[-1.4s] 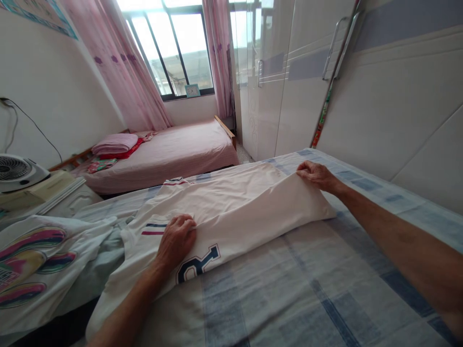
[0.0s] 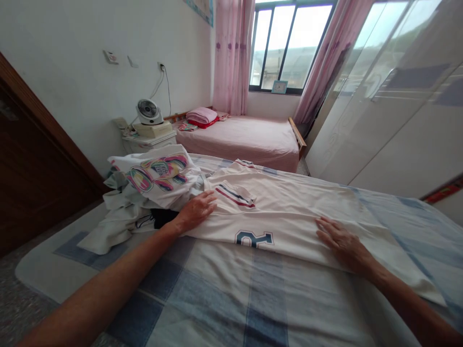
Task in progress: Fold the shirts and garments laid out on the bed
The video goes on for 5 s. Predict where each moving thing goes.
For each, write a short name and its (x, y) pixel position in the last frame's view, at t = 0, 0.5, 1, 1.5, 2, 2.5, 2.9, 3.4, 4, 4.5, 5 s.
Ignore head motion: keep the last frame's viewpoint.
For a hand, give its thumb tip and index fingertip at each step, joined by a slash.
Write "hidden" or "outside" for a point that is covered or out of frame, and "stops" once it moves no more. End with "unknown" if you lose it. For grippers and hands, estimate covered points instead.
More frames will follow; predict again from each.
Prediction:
white T-shirt with navy lettering and striped cuffs: (279, 218) (276, 214) (277, 215) (275, 208) (279, 209) (281, 210) (280, 215) (276, 215) (273, 220) (280, 222) (273, 222)
left hand: (215, 203)/(219, 199) (220, 190)/(222, 184) (218, 183)/(222, 182) (203, 215)/(209, 219) (213, 196)/(213, 199) (233, 219)/(233, 204) (227, 169)/(226, 169) (234, 170)/(234, 167) unknown
right hand: (319, 231)/(313, 221) (252, 195)/(255, 200) (259, 194)/(254, 189) (269, 223)/(255, 220) (254, 211)/(255, 213) (258, 209)/(256, 211) (336, 194)/(333, 188) (341, 191)/(336, 188) (379, 215)/(376, 211) (390, 237)/(380, 235) (358, 212)/(366, 212)

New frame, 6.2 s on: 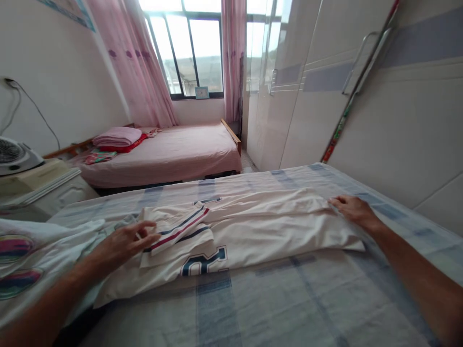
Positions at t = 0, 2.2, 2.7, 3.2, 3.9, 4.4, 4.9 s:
left hand: (159, 233)/(158, 228) (150, 205)/(150, 207) (183, 220)/(177, 217) (163, 224)/(167, 224) (150, 246)/(156, 250) (145, 222)/(147, 226) (147, 221)/(149, 216)
right hand: (332, 200)/(333, 205) (335, 208)/(334, 205) (257, 207)/(255, 207) (202, 212)/(203, 215) (206, 243)/(191, 239) (197, 249)/(191, 249) (196, 263)/(185, 270)

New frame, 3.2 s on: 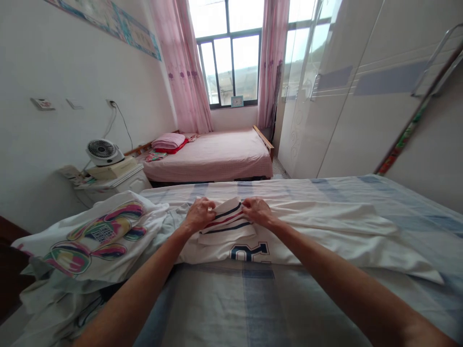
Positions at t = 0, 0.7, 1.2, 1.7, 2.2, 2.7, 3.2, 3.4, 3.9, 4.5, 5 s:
left hand: (212, 214)/(214, 214) (208, 228)/(209, 233) (197, 210)/(198, 214) (198, 209)/(199, 206) (224, 226)/(227, 215) unknown
right hand: (244, 209)/(245, 212) (250, 235)/(237, 229) (242, 239)/(237, 238) (242, 250)/(233, 254) (268, 217)/(267, 219) (267, 215)/(267, 219) (272, 212)/(270, 214) (271, 217)/(270, 218) (308, 218)/(303, 217) (374, 216)/(379, 214) (404, 223)/(404, 220)

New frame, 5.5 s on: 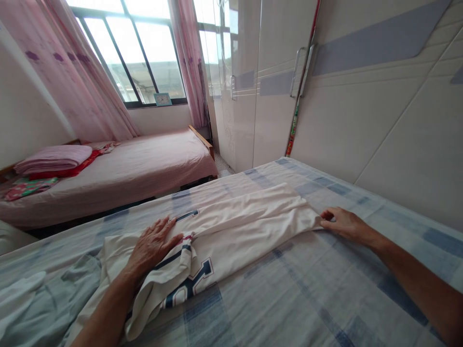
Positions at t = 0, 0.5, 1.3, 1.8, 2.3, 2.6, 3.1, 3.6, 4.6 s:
white T-shirt with navy lettering and striped cuffs: (217, 241) (217, 241) (217, 240) (216, 238) (218, 237) (213, 242) (208, 243) (207, 242) (212, 238)
left hand: (180, 235)/(175, 220) (180, 235)/(174, 221) (180, 236)/(175, 221) (181, 235)/(175, 220) (182, 231)/(177, 216) (140, 267)/(161, 250) (130, 317)/(152, 269) (137, 288)/(151, 284) (154, 268)/(152, 246)
right hand: (321, 221)/(322, 221) (325, 214)/(326, 214) (292, 234)/(281, 229) (298, 222)/(287, 217) (284, 212)/(277, 201) (222, 236)/(199, 235) (188, 230)/(193, 236) (188, 227)/(191, 232) (185, 258)/(180, 238)

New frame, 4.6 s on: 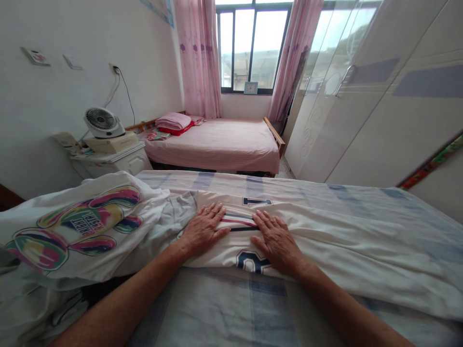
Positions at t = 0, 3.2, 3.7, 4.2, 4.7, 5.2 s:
white T-shirt with navy lettering and striped cuffs: (282, 234) (390, 271) (359, 256) (392, 268) (416, 276) (382, 204)
left hand: (228, 229)/(227, 211) (424, 240)/(387, 218) (319, 244)/(311, 228) (329, 244)/(317, 225) (321, 240)/(325, 208) (325, 145)/(314, 144)

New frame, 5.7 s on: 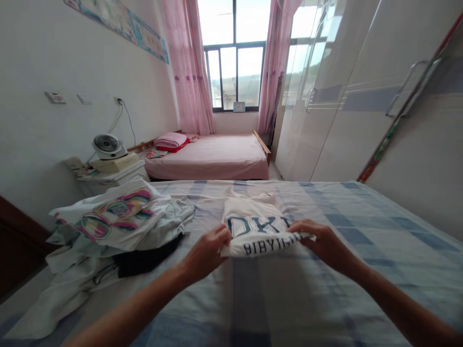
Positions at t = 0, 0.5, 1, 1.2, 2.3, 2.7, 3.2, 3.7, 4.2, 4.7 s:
white T-shirt with navy lettering and striped cuffs: (257, 222) (259, 205) (252, 246) (252, 246) (252, 246) (252, 246) (253, 246) (254, 244) (250, 203) (247, 231)
left hand: (228, 245)/(226, 245) (221, 223)/(216, 225) (241, 248)/(242, 229) (233, 246)/(231, 229) (238, 260)/(243, 249) (238, 251)/(232, 232) (225, 225)/(220, 220) (232, 226)/(227, 211) (229, 185)/(228, 170) (217, 236)/(220, 225)
right hand: (295, 234)/(288, 231) (302, 216)/(293, 212) (261, 244)/(253, 226) (265, 232)/(263, 220) (273, 249)/(267, 234) (262, 240)/(264, 226) (282, 226)/(281, 221) (271, 222)/(268, 212) (276, 188)/(272, 176) (285, 244)/(276, 239)

